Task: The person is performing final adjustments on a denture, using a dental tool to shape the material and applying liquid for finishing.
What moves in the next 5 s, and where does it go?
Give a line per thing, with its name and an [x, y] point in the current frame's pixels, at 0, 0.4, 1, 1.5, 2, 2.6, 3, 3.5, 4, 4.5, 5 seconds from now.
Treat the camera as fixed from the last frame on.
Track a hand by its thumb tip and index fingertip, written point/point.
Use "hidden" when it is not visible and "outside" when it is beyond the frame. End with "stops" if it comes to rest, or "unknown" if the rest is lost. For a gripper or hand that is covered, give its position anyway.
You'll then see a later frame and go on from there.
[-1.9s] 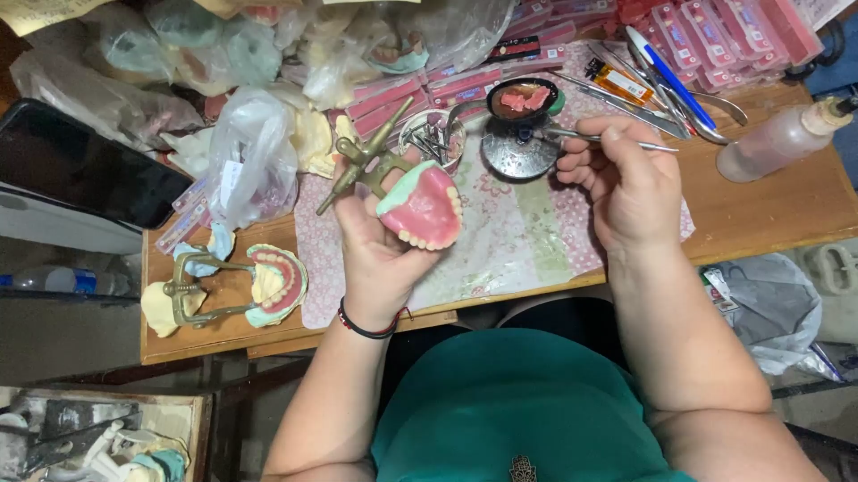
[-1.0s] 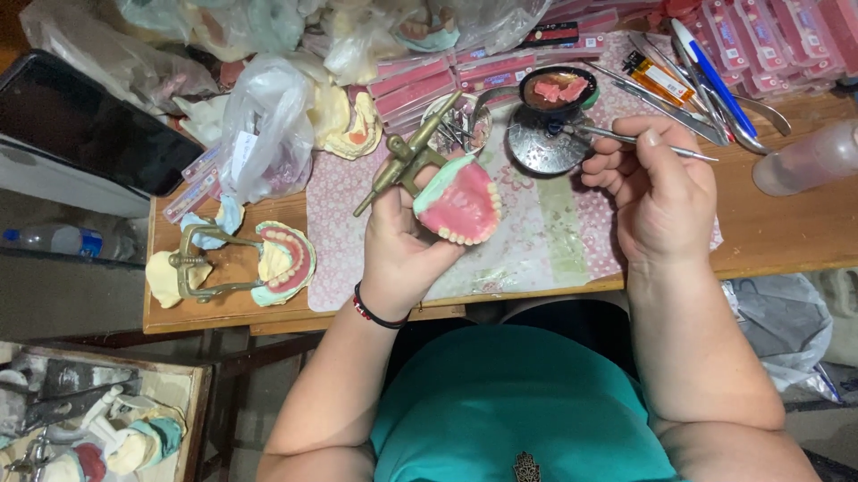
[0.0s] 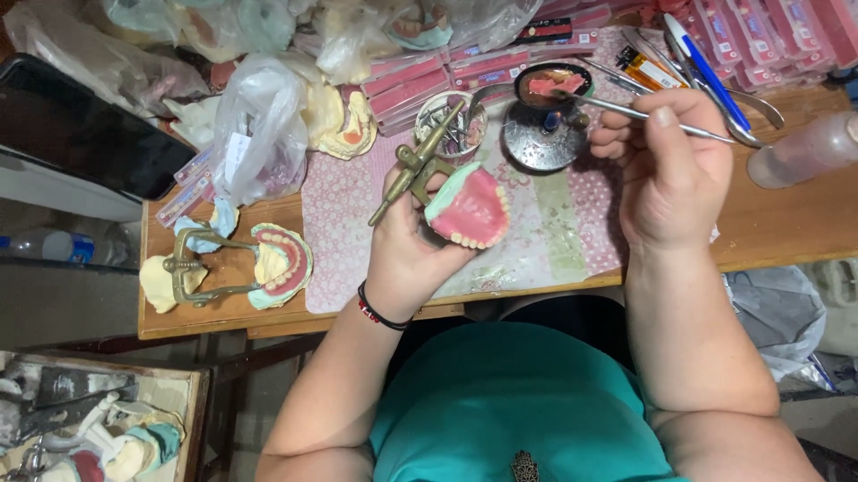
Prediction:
metal wax spatula: [646, 118] [569, 217] [567, 222] [626, 166] [635, 122] [568, 224] [568, 226] [614, 166] [632, 122] [569, 222] [574, 224]
left hand: [490, 239]/[433, 164] [490, 236]/[441, 170] [489, 235]/[432, 169] [486, 232]/[429, 160] [487, 232]/[441, 178] [493, 231]/[426, 161] [489, 232]/[422, 159] [483, 225]/[417, 161] [459, 228]/[416, 162] [462, 224]/[415, 149] [460, 224]/[413, 150]
right hand: [654, 108]/[641, 105] [584, 223]/[564, 212] [576, 231]/[559, 219] [637, 160]/[619, 158] [645, 109]/[626, 108] [581, 231]/[556, 220] [573, 233]/[555, 224] [634, 161]/[613, 164] [639, 110]/[621, 109] [581, 229]/[557, 220] [584, 229]/[564, 222]

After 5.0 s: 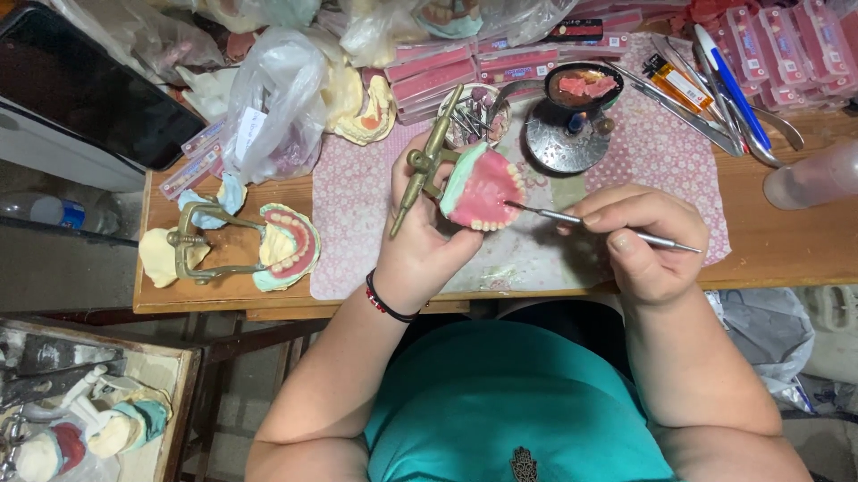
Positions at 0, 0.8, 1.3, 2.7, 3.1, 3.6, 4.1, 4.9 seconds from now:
metal wax spatula: [602, 226] [669, 128] [606, 211] [675, 127] [668, 128] [605, 217] [606, 220] [672, 128]
left hand: [483, 218]/[443, 137] [491, 223]/[439, 144] [492, 224]/[444, 140] [488, 227]/[443, 144] [505, 232]/[456, 162] [501, 226]/[447, 156] [500, 223]/[448, 157] [500, 235]/[448, 148]
right hand: [613, 233]/[591, 223] [684, 112]/[660, 113] [625, 219]/[599, 206] [696, 122]/[674, 114] [681, 115]/[660, 116] [625, 225]/[600, 213] [624, 229]/[601, 217] [689, 113]/[665, 115]

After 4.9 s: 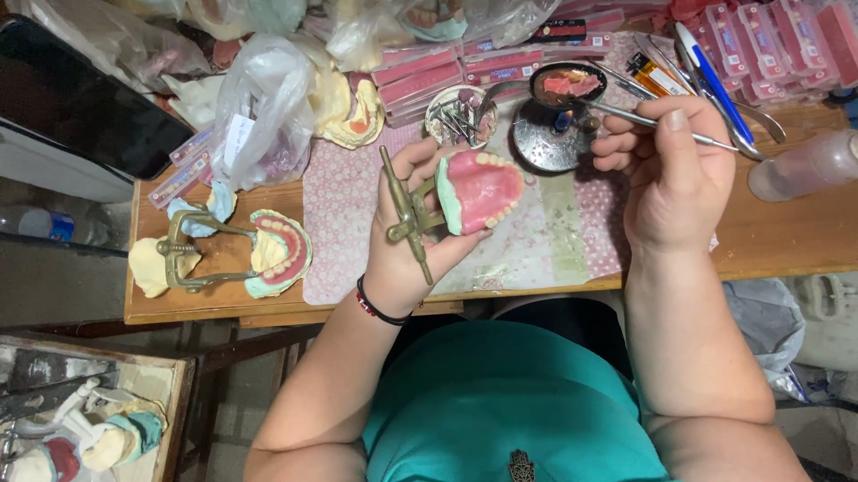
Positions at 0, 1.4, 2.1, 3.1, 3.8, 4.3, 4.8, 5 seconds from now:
metal wax spatula: [654, 125] [660, 130] [660, 148] [658, 140] [663, 133] [594, 211] [608, 208] [645, 157]
left hand: [490, 235]/[435, 150] [486, 221]/[445, 149] [485, 218]/[451, 146] stops
right hand: [669, 110]/[647, 112] [678, 123]/[658, 116] [677, 138]/[649, 134] [676, 138]/[650, 125] [684, 125]/[659, 119] [610, 216]/[588, 208] [624, 214]/[603, 204] [661, 143]/[630, 143]

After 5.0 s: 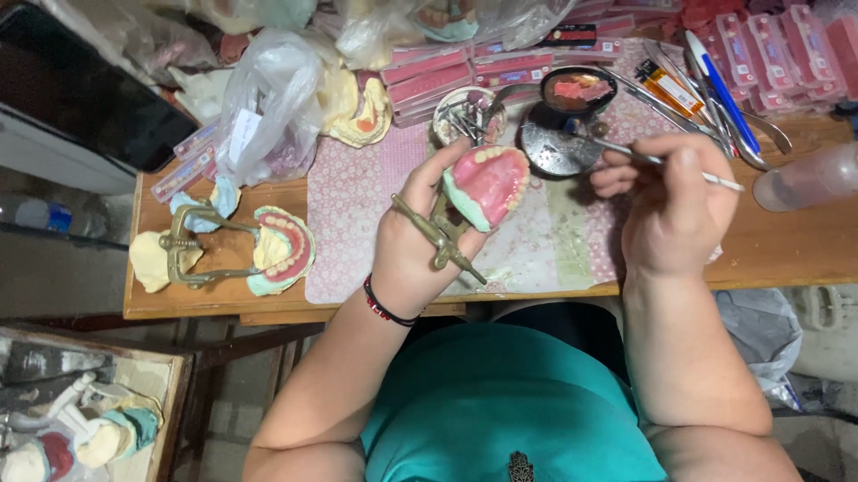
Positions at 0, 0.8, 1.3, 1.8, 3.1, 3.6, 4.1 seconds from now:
metal wax spatula: [657, 162] [674, 151] [666, 132] [620, 200] [661, 171] [667, 129] [620, 199]
right hand: [674, 148]/[641, 147] [680, 139]/[659, 137] [673, 117]/[654, 117] [639, 201]/[616, 192] [679, 170]/[656, 163] [678, 116]/[656, 118] [634, 200]/[615, 192]

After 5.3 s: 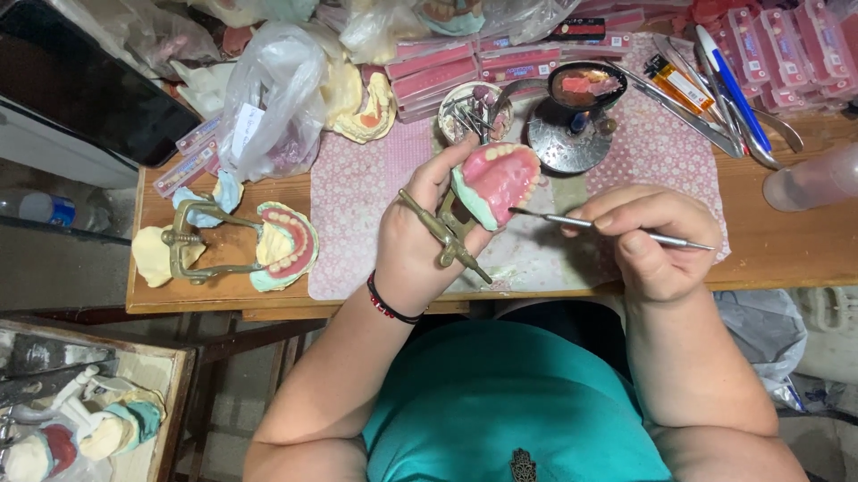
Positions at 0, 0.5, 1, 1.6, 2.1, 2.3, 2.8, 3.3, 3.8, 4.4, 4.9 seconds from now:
metal wax spatula: [613, 229] [624, 224] [690, 128] [638, 192] [599, 218] [606, 227] [606, 235] [591, 226] [686, 112] [671, 152] [606, 207]
right hand: [625, 237]/[601, 226] [635, 234]/[615, 222] [707, 113]/[678, 113] [661, 194]/[632, 186] [621, 227]/[594, 214] [622, 235]/[597, 223] [625, 245]/[596, 234] [609, 237]/[582, 224] [706, 95]/[683, 101] [701, 140]/[669, 143] [624, 209]/[605, 201]

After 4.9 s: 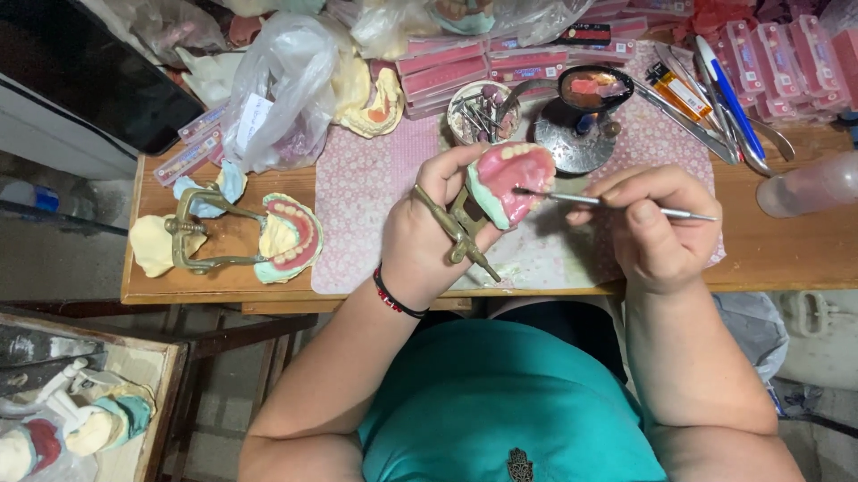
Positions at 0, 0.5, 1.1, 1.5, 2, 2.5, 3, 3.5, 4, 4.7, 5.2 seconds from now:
metal wax spatula: [615, 205] [634, 196] [686, 127] [642, 186] [613, 204] [617, 226] [702, 137] [695, 139] [605, 214] [620, 224] [606, 226]
right hand: [633, 207]/[614, 200] [653, 196]/[636, 191] [708, 109]/[683, 115] [667, 185]/[643, 181] [636, 211]/[616, 202] [636, 232]/[611, 224] [724, 126]/[702, 125] [713, 128]/[692, 127] [624, 222]/[604, 213] [640, 231]/[618, 222] [620, 234]/[598, 223]

